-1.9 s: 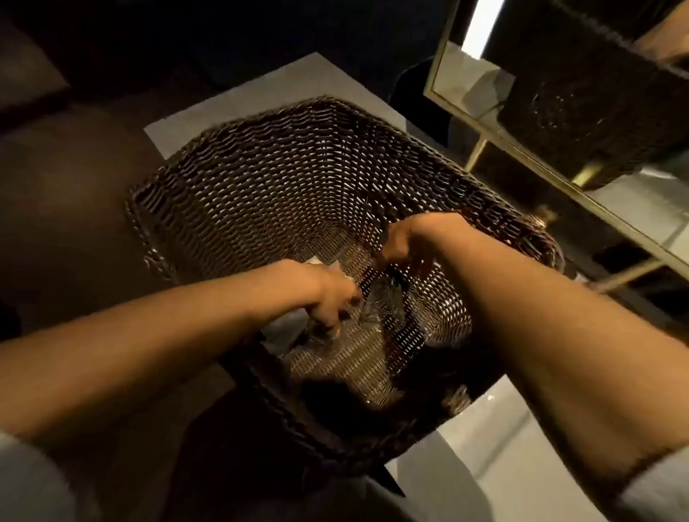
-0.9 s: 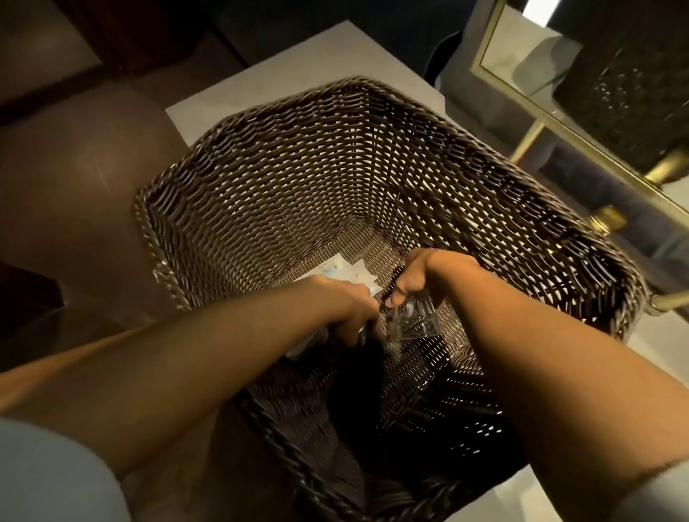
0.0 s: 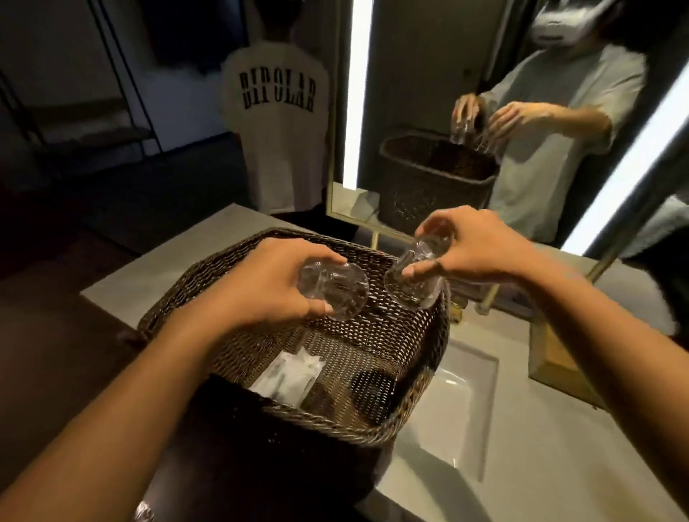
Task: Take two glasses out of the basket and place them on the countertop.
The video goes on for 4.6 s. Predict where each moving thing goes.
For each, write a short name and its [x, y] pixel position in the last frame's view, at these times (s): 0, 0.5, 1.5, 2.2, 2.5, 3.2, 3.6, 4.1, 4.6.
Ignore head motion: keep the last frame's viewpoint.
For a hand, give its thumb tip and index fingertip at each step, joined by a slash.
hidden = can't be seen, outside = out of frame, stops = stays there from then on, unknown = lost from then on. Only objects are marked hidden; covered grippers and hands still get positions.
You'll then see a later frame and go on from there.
clear drinking glass: [335, 287] [540, 301] outside outside outside outside outside outside outside
clear drinking glass: [417, 273] outside outside outside outside outside outside outside outside
left hand: [333, 313]/[349, 259] [522, 332]/[561, 270] outside outside outside outside outside outside outside
right hand: [400, 278]/[413, 240] [654, 300]/[679, 247] outside outside outside outside outside outside outside

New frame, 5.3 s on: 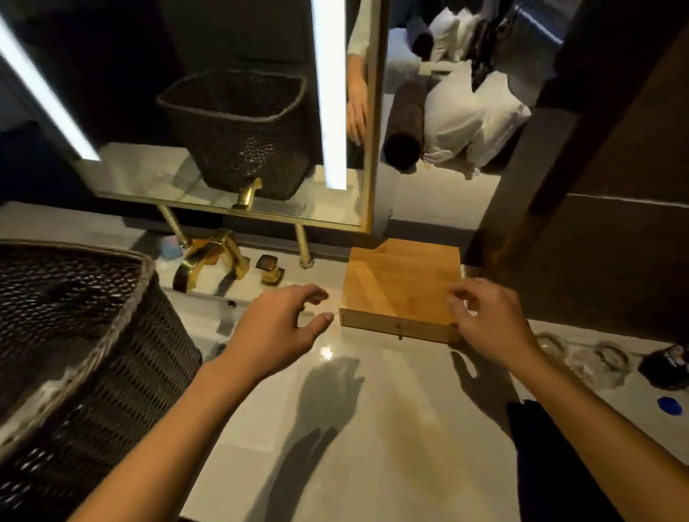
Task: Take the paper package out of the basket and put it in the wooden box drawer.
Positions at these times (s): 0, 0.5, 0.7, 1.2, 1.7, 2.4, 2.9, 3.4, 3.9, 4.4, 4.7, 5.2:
white paper packets: hidden [4, 429] [4, 429] [4, 429] [4, 429] outside [0, 442] [19, 460] [20, 465] outside outside [249, 273]
left hand: [338, 311]/[331, 289] outside outside outside outside outside outside outside outside outside outside [23, 470]/[48, 450]
right hand: [450, 298]/[443, 289] [47, 363]/[56, 346] outside/[45, 392] outside/[23, 392] [26, 453]/[22, 452] outside [25, 436]/[14, 432] [42, 471]/[13, 455] [42, 454]/[34, 450] outside outside [269, 311]/[257, 281]

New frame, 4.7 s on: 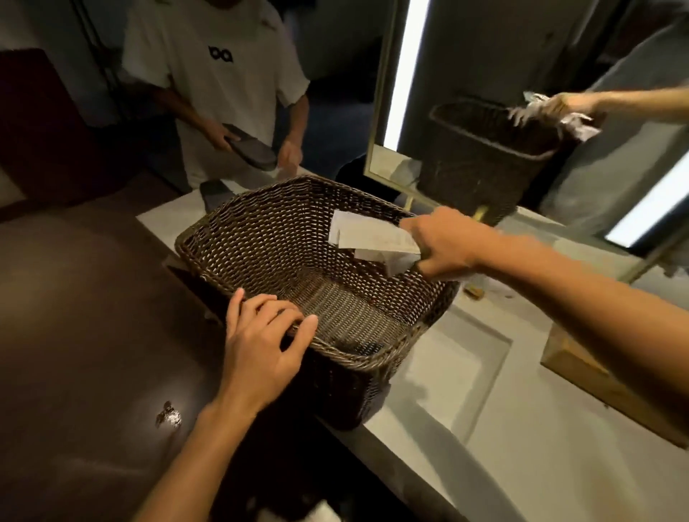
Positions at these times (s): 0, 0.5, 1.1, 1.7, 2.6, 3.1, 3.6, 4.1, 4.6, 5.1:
white paper packets: [388, 241] [655, 303] outside [670, 354] [661, 354] [656, 368] [617, 405] [635, 402] [655, 417] [667, 413]
wooden box drawer: [614, 395] [614, 395] [614, 395] [605, 401] [617, 424] [622, 427] stops
left hand: [310, 317]/[302, 321] [507, 366]/[498, 360] [650, 406]/[641, 413] [626, 401]/[634, 419] [628, 451]/[639, 472] [621, 456]/[623, 422] [580, 455]/[609, 413] [615, 446]/[614, 402] [620, 415]/[611, 385] [638, 430]/[623, 415]
right hand: [414, 267]/[404, 249] [660, 340]/[642, 309] [681, 380]/[677, 345] [628, 363]/[649, 344] [630, 363]/[655, 354] [625, 382]/[646, 371] [595, 421]/[602, 400] [618, 409]/[614, 391] [636, 427]/[638, 405] [632, 447]/[639, 411]

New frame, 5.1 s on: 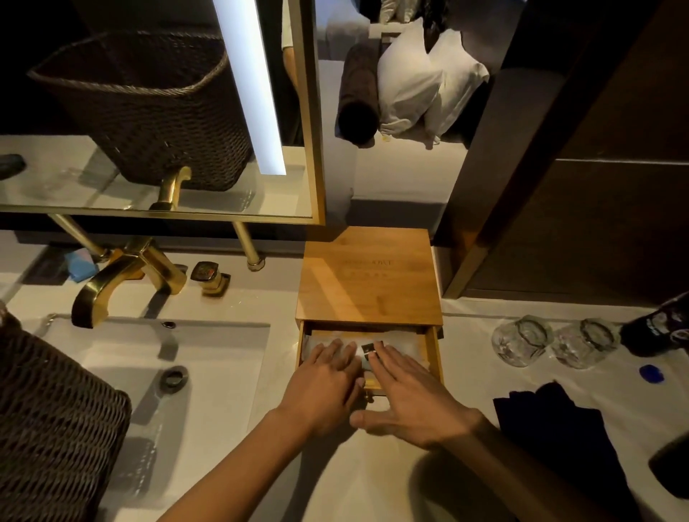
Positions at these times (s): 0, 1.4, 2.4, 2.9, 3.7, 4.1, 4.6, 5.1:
left hand: [363, 377]/[363, 355] [367, 364]/[356, 320] [364, 370]/[354, 320] [366, 362]/[349, 325] [358, 378]/[350, 344] [358, 396]/[329, 306] [353, 322]/[337, 281] [356, 285]/[349, 253]
right hand: [350, 414]/[369, 346] [364, 369]/[361, 341] [356, 364]/[361, 317] [357, 362]/[365, 320] [344, 381]/[352, 331] [375, 394]/[398, 315] [369, 391]/[377, 392] [364, 386]/[356, 396]

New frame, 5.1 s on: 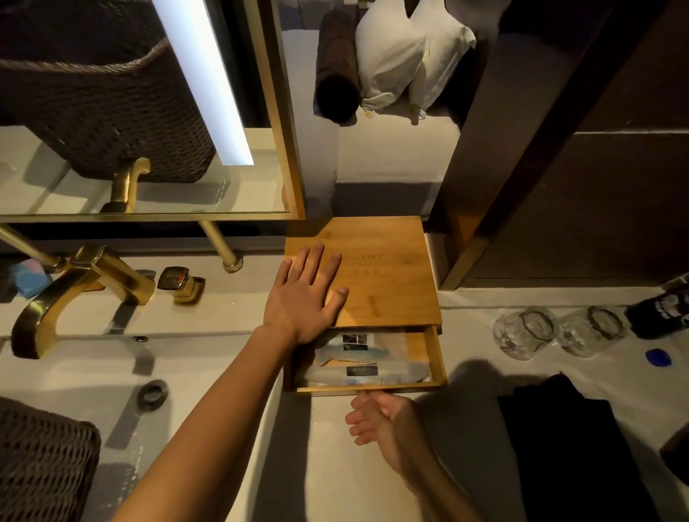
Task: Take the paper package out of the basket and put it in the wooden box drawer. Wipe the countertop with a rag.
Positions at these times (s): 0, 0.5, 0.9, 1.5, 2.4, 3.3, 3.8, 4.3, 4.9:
wooden box drawer: [366, 363] [367, 339] [365, 330] [359, 335] stops
purple rag: [574, 454] [574, 454] [574, 454] [582, 487] [467, 492] outside [345, 506] [469, 503] outside
left hand: [344, 286]/[335, 250] [343, 284]/[335, 249] [343, 285]/[333, 250] [298, 419]/[286, 371] outside/[250, 514] outside/[233, 513] outside/[227, 512] outside/[232, 511] outside/[233, 517]
right hand: [358, 397]/[351, 409] [356, 356]/[348, 366] [352, 335]/[348, 347] [545, 454]/[564, 418] [414, 449]/[422, 397] [488, 513]/[515, 468] [319, 484]/[309, 430] [435, 465]/[434, 412] outside

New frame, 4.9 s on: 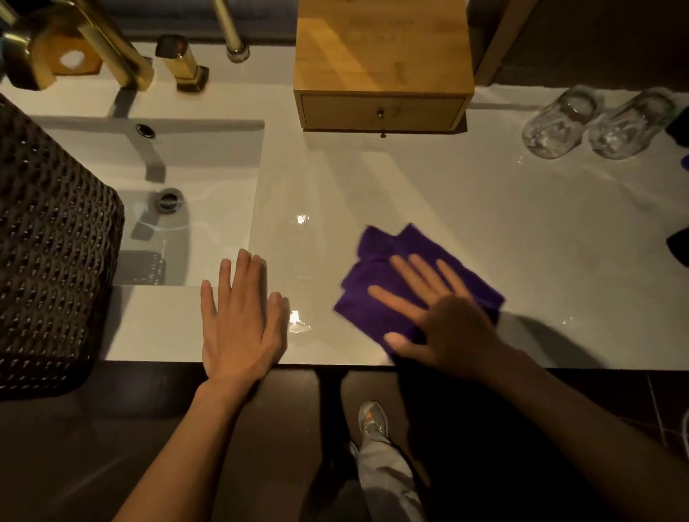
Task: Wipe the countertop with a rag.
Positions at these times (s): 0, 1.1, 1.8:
purple rag: [418, 294] [515, 281] [468, 292]
left hand: [275, 294]/[256, 257] [293, 301]/[272, 262] [299, 303]/[271, 258]
right hand: [392, 334]/[379, 287] [471, 272]/[492, 235] [418, 305]/[422, 261]

